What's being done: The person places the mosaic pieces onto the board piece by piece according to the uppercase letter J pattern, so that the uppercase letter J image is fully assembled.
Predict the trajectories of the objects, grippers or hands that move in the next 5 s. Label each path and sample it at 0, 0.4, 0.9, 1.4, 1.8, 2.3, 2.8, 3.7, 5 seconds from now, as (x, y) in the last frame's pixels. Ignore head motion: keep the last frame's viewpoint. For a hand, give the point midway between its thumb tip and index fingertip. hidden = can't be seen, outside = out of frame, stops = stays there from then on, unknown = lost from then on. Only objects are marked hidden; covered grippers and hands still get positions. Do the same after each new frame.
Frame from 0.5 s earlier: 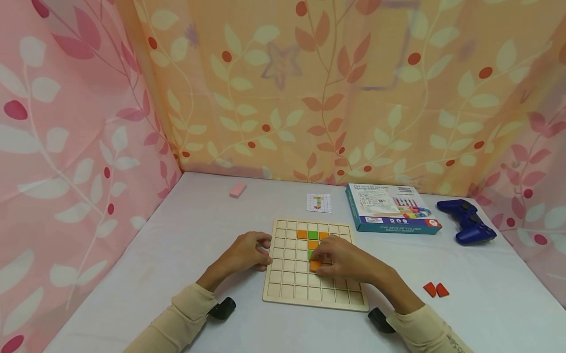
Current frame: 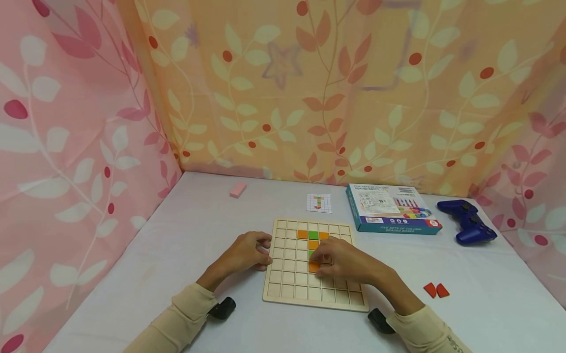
red quarter-circle mosaic piece: (430, 289) (430, 289) (430, 289) (430, 289) (430, 289) (433, 292) (427, 290) (368, 272) (314, 278)
right hand: (312, 271) (327, 270) (373, 272) (409, 284) (422, 289) (431, 294) (425, 292) (364, 275) (309, 283)

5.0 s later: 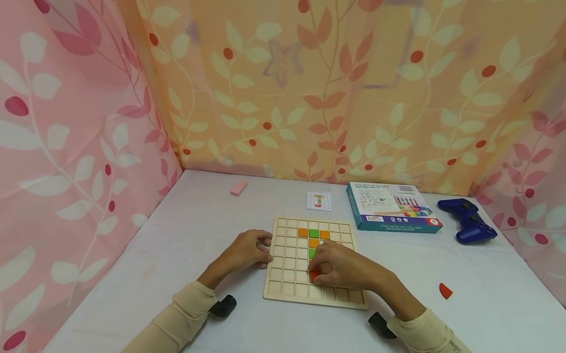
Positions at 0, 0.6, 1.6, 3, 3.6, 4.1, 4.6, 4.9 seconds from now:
red quarter-circle mosaic piece: (445, 291) (445, 291) hidden (443, 291) (441, 289) (430, 285) (385, 272) (358, 268)
right hand: (309, 281) (309, 278) (388, 272) (441, 288) (436, 288) (428, 287) (382, 277) (354, 271)

